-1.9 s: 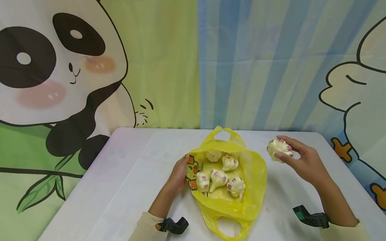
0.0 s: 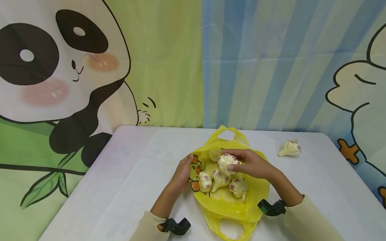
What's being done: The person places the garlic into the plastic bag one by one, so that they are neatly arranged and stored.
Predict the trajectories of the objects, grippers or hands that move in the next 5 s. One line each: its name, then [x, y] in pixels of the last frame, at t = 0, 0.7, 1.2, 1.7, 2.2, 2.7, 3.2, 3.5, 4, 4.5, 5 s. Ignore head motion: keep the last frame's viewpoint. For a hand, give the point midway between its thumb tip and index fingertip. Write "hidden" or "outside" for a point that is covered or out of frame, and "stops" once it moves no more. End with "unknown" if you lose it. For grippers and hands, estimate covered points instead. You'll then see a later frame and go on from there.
white garlic bulb with purple streaks: [228, 163] [221, 163] [219, 164] [218, 166] stops
right hand: [224, 160] [216, 160] [214, 161] [216, 163] [223, 159] [241, 149] [258, 140] [267, 139] [284, 138] [296, 141] [294, 143]

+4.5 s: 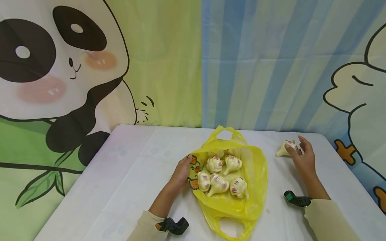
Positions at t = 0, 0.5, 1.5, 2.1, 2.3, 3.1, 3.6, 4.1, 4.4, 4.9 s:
white garlic bulb with purple streaks: [287, 149] [288, 148] [286, 149] [285, 148] [282, 144] [266, 137] [258, 137] [243, 144] [233, 156] [226, 164]
right hand: [294, 141] [291, 143] [290, 145] [289, 143] [285, 140] [267, 133] [260, 134] [245, 141] [235, 151] [223, 160]

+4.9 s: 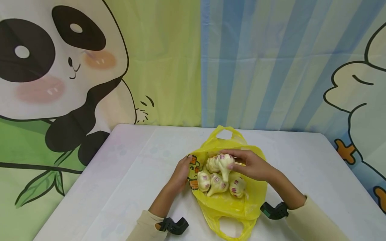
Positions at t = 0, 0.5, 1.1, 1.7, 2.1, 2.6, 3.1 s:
white garlic bulb with purple streaks: [225, 164] [220, 161] [218, 160] [219, 160] [220, 161] [221, 169] [221, 170]

